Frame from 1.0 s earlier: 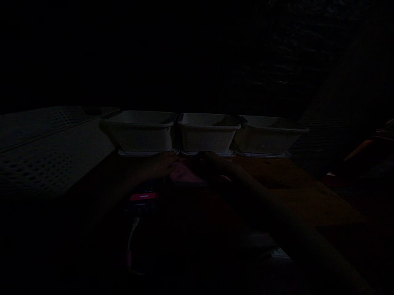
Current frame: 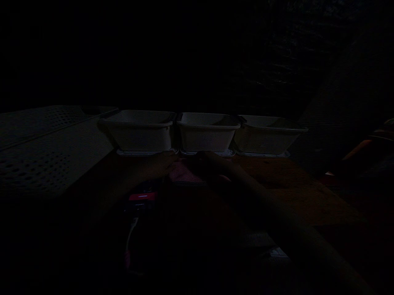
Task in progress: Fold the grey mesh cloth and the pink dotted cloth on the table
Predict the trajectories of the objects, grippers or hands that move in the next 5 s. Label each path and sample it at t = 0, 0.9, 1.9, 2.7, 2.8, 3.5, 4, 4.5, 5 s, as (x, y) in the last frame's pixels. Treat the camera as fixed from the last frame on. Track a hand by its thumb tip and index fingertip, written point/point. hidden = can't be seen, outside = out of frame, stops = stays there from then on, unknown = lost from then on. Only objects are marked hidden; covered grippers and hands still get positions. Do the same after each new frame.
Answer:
right hand: (200, 163)/(195, 162) (210, 167)/(201, 163) (222, 171)/(218, 165) stops

